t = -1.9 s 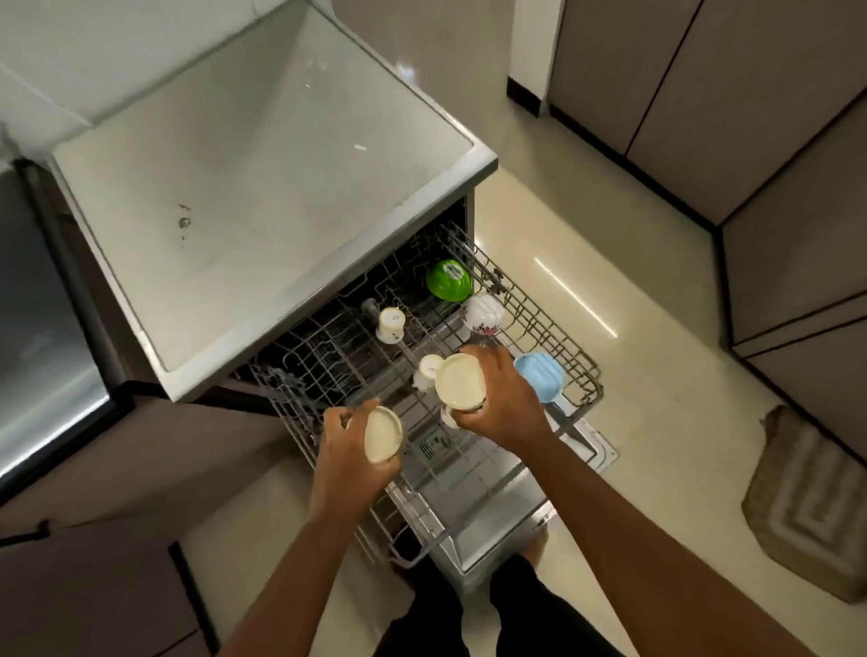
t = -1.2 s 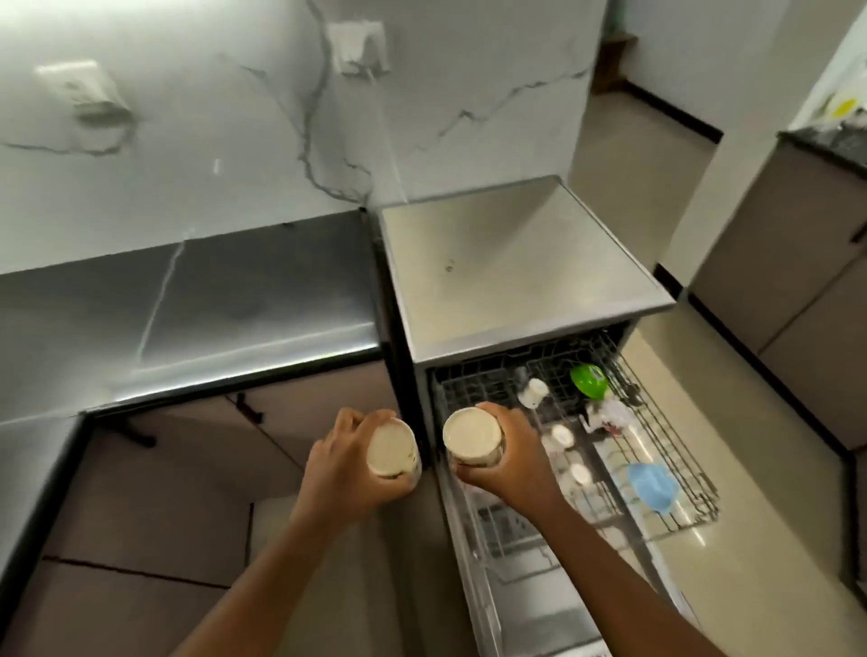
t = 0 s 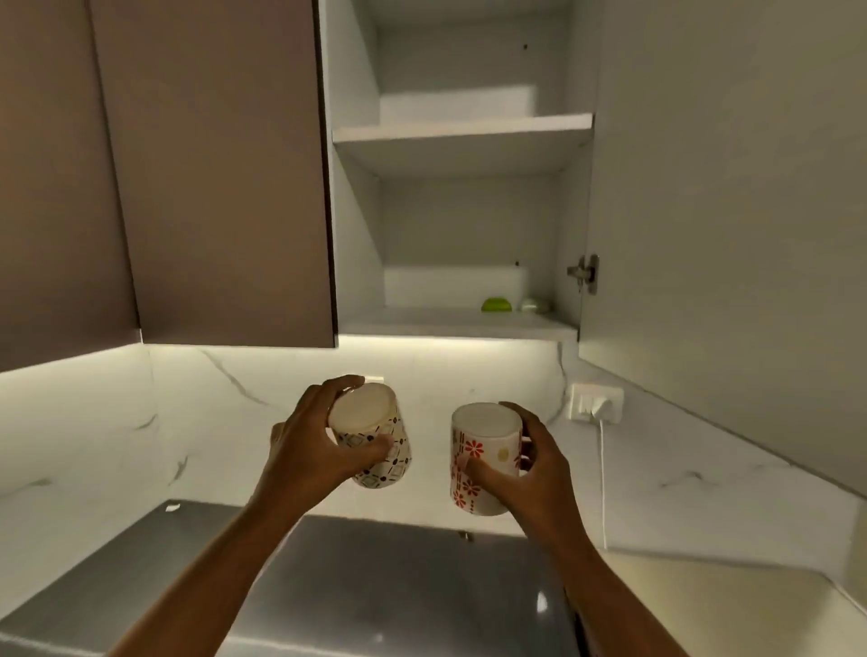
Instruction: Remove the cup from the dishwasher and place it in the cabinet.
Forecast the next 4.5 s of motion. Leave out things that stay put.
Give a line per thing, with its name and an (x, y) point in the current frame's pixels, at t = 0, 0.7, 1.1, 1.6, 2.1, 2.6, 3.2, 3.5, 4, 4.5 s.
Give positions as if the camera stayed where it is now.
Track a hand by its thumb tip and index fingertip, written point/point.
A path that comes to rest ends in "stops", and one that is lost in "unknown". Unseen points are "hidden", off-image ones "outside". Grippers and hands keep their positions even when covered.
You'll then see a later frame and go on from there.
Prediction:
cream mug with black lattice pattern: (371, 433) (398, 270) (407, 284) (404, 296) stops
white mug with red flowers: (486, 458) (442, 271) (445, 284) (439, 290) (433, 289) (419, 286) (418, 290) (415, 289) stops
left hand: (389, 447)/(362, 381) (406, 260)/(387, 227) (413, 271)/(397, 253) (411, 280)/(395, 267) (410, 287)/(398, 263) (406, 287)/(395, 266) (406, 284)/(395, 263) (403, 288)/(395, 266) (396, 290)/(388, 271) (400, 289)/(386, 260)
right hand: (464, 466)/(499, 409) (431, 268)/(458, 242) (433, 279)/(461, 250) (430, 284)/(451, 267) (428, 283)/(447, 265) (426, 274)/(424, 272) (413, 276)/(407, 269) (441, 270)/(434, 257) (439, 277)/(436, 270) (432, 280)/(432, 273)

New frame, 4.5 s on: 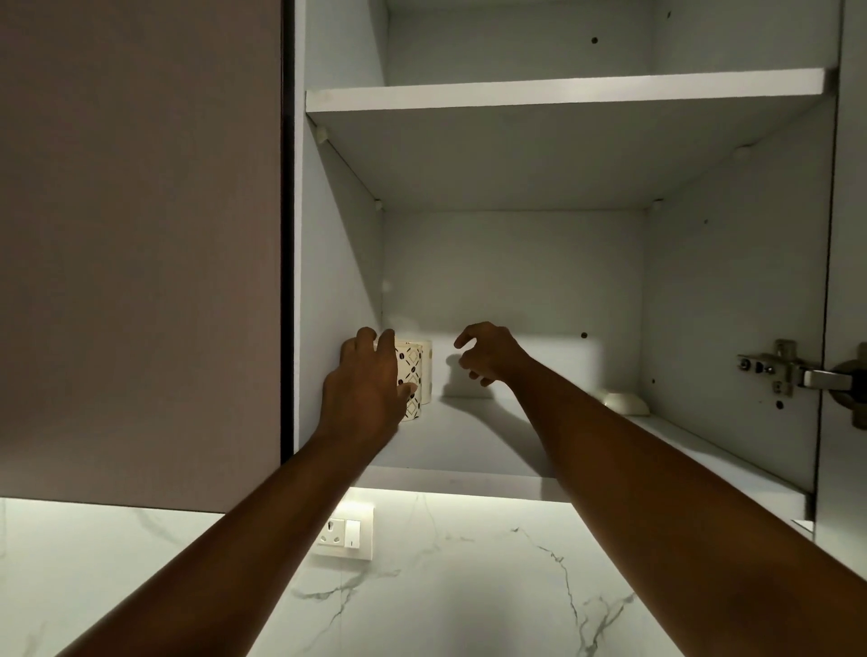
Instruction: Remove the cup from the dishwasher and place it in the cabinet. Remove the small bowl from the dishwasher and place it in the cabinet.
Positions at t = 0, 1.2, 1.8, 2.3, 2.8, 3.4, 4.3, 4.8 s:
left hand: (414, 380)/(390, 331) (439, 588)/(388, 504) outside unknown
right hand: (462, 362)/(459, 350) (549, 512)/(530, 479) outside unknown

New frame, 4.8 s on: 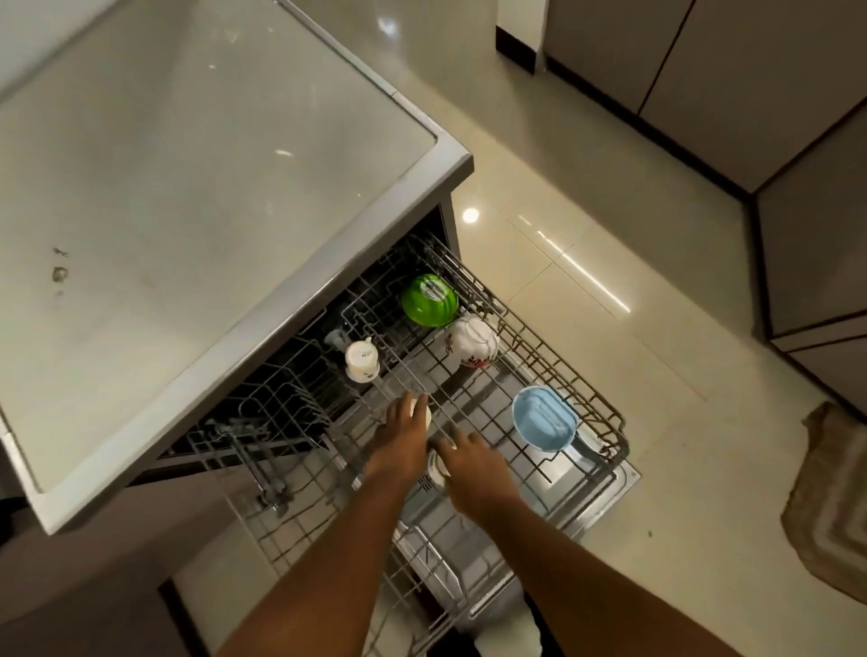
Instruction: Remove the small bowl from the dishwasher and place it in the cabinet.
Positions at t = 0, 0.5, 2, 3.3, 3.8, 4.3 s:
small white cup with orange flower: (421, 416) (413, 439) outside hidden hidden hidden
small white cup with blue flower: (438, 465) (444, 472) outside hidden hidden hidden
left hand: (423, 444)/(421, 392) (416, 456)/(412, 415) outside unknown
right hand: (448, 481)/(434, 437) (447, 492)/(444, 452) outside unknown

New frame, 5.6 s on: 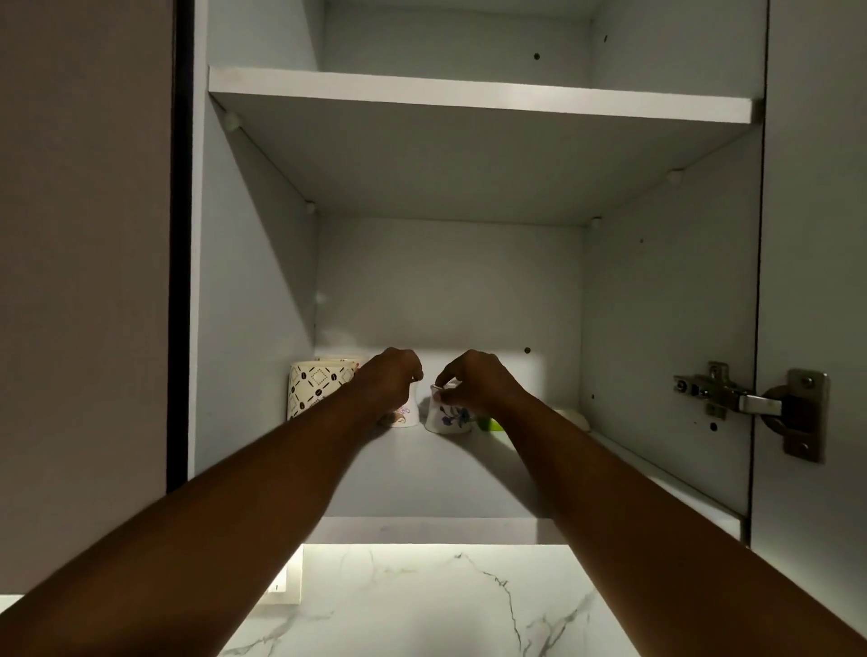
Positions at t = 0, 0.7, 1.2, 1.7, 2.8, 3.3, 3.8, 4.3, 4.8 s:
left hand: (390, 385)/(418, 373) (400, 389)/(408, 373) (400, 389)/(413, 376) (407, 385)/(417, 366) (409, 409)/(409, 362) (420, 562)/(384, 481) outside unknown
right hand: (438, 395)/(437, 386) (452, 399)/(440, 384) (462, 403)/(438, 390) (474, 392)/(446, 374) (449, 407)/(449, 373) (443, 513)/(472, 459) outside unknown

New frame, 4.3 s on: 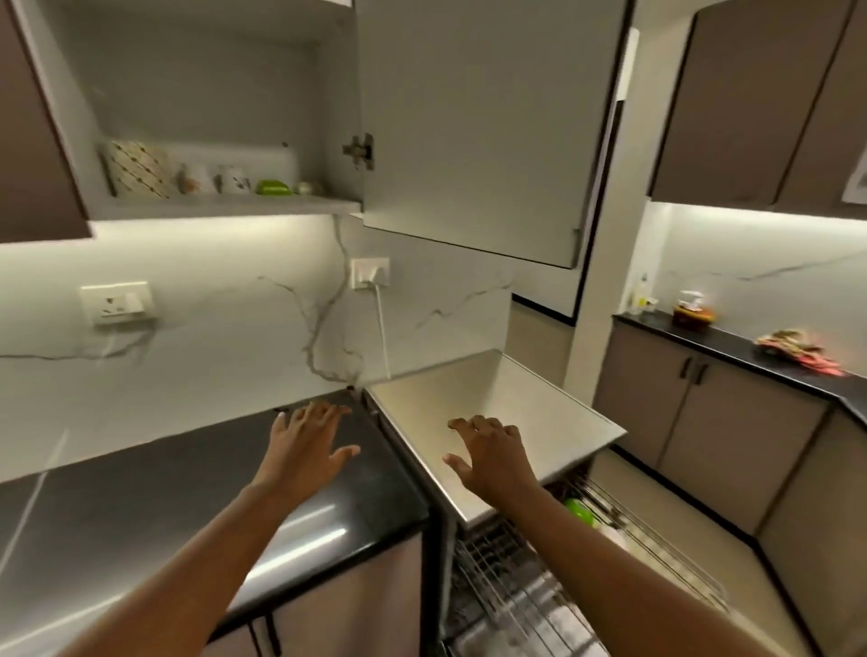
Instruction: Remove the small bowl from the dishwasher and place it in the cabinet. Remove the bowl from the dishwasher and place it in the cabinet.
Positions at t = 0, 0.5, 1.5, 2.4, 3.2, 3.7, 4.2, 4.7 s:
small white cup with purple-blue flower: hidden (546, 539) (546, 539) (551, 535) (581, 571) (605, 590) (532, 631) (343, 635)
light blue bowl: hidden (670, 597) (670, 597) (670, 597) (664, 597) (653, 595) (608, 616) (476, 578)
left hand: (358, 444)/(346, 407) (609, 568)/(587, 527) (615, 536)/(602, 520) (564, 555)/(562, 531) (589, 580)/(581, 556) (621, 603)/(604, 568) (554, 645)/(526, 590) (370, 654)/(336, 596)
right hand: (445, 452)/(451, 421) (754, 629)/(745, 592) (746, 610)/(744, 591) (686, 623)/(655, 575) (681, 619)/(657, 569) (669, 621)/(650, 569) (626, 654)/(604, 581) (489, 628)/(475, 537)

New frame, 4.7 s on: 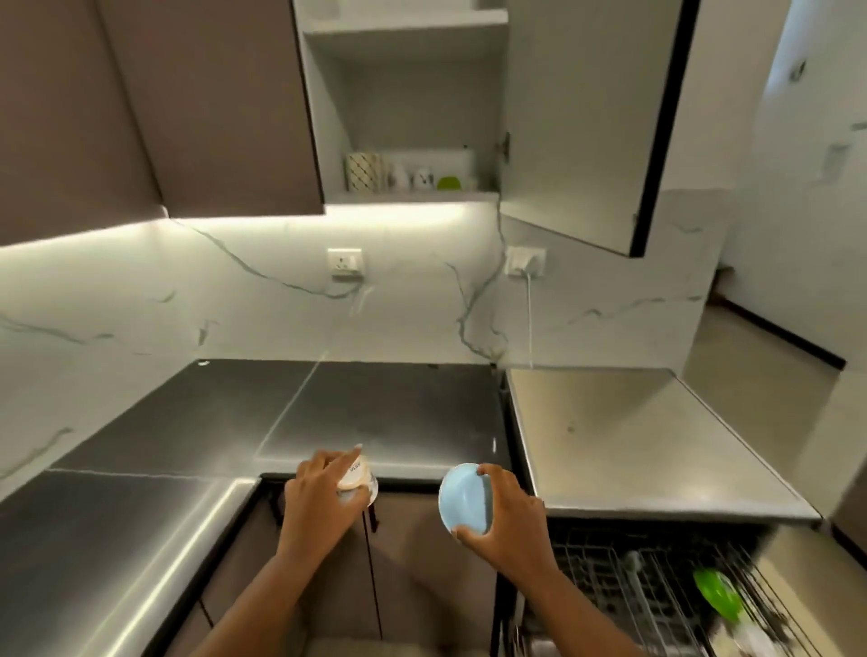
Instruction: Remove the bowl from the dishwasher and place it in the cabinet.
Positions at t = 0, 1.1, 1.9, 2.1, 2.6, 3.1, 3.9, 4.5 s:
small white cup with purple-blue flower: (359, 478) (377, 181) (401, 170) stops
light blue bowl: (465, 500) (438, 196) (441, 171) (445, 172) (450, 178) (450, 178) (458, 179) (458, 179)
left hand: (367, 495)/(360, 451) (392, 176)/(376, 159) (409, 161)/(400, 152) (409, 171)/(400, 162) (412, 169)/(403, 163) (404, 160)/(399, 168) (395, 170)/(385, 173) (401, 222)/(387, 213)
right hand: (452, 532)/(477, 472) (427, 211)/(449, 177) (432, 178)/(450, 152) (434, 176)/(454, 158) (442, 179)/(459, 167) (453, 176)/(461, 169) (450, 178)/(460, 170) (459, 224)/(465, 207)

